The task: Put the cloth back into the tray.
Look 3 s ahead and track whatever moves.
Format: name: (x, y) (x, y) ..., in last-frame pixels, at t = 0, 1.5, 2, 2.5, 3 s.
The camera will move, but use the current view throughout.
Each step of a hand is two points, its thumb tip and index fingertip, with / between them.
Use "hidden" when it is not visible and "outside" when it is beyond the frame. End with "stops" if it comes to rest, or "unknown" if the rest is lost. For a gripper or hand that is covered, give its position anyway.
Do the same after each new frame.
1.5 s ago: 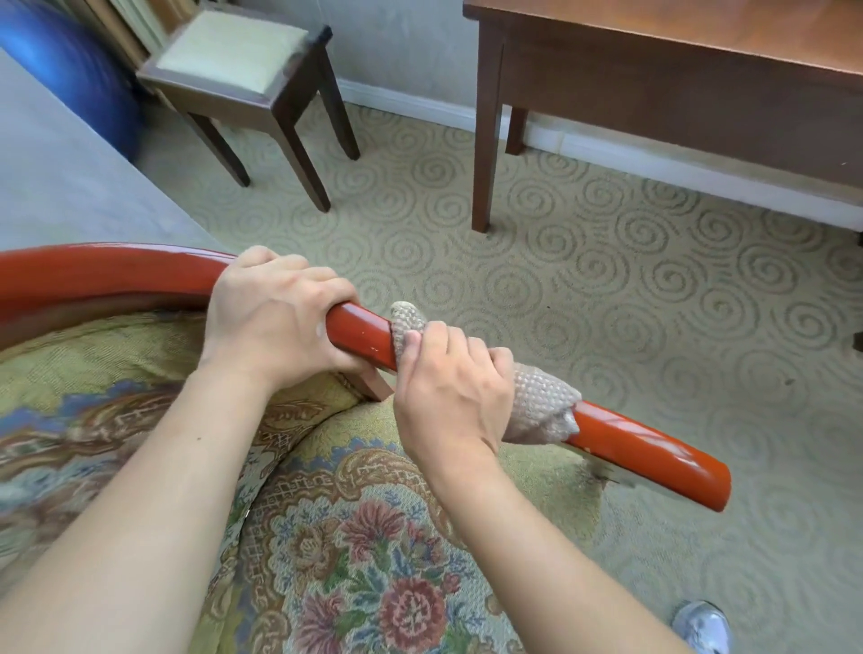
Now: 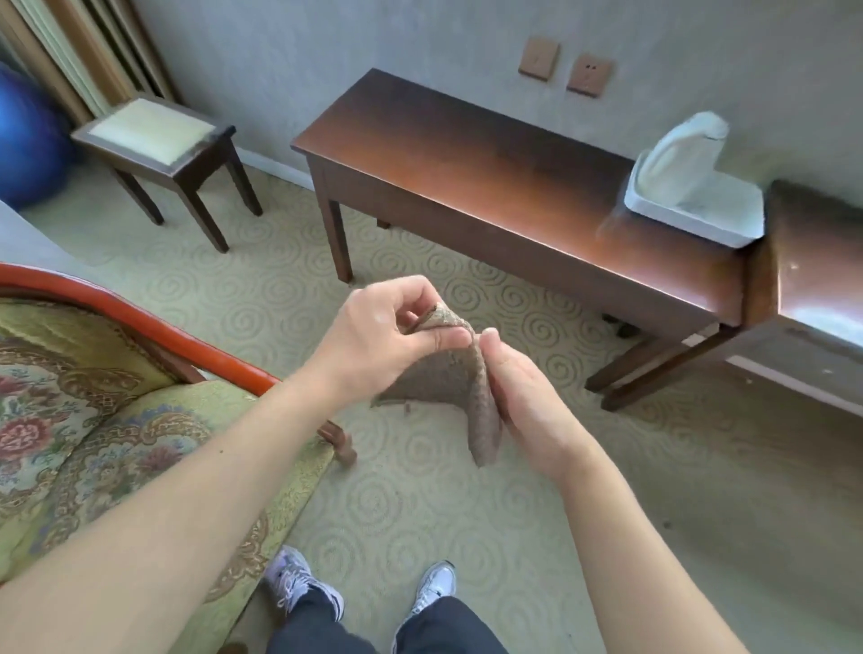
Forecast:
brown woven cloth: (452, 378) (781, 193) (754, 182) (731, 193) (737, 184)
left hand: (473, 333)/(442, 327) (750, 170)/(770, 162) (733, 178)/(741, 168) (713, 214)/(709, 197) (696, 209)/(709, 192)
right hand: (474, 331)/(439, 353) (817, 202)/(823, 186) (766, 190)/(762, 180) (728, 193)/(726, 206) (748, 186)/(741, 200)

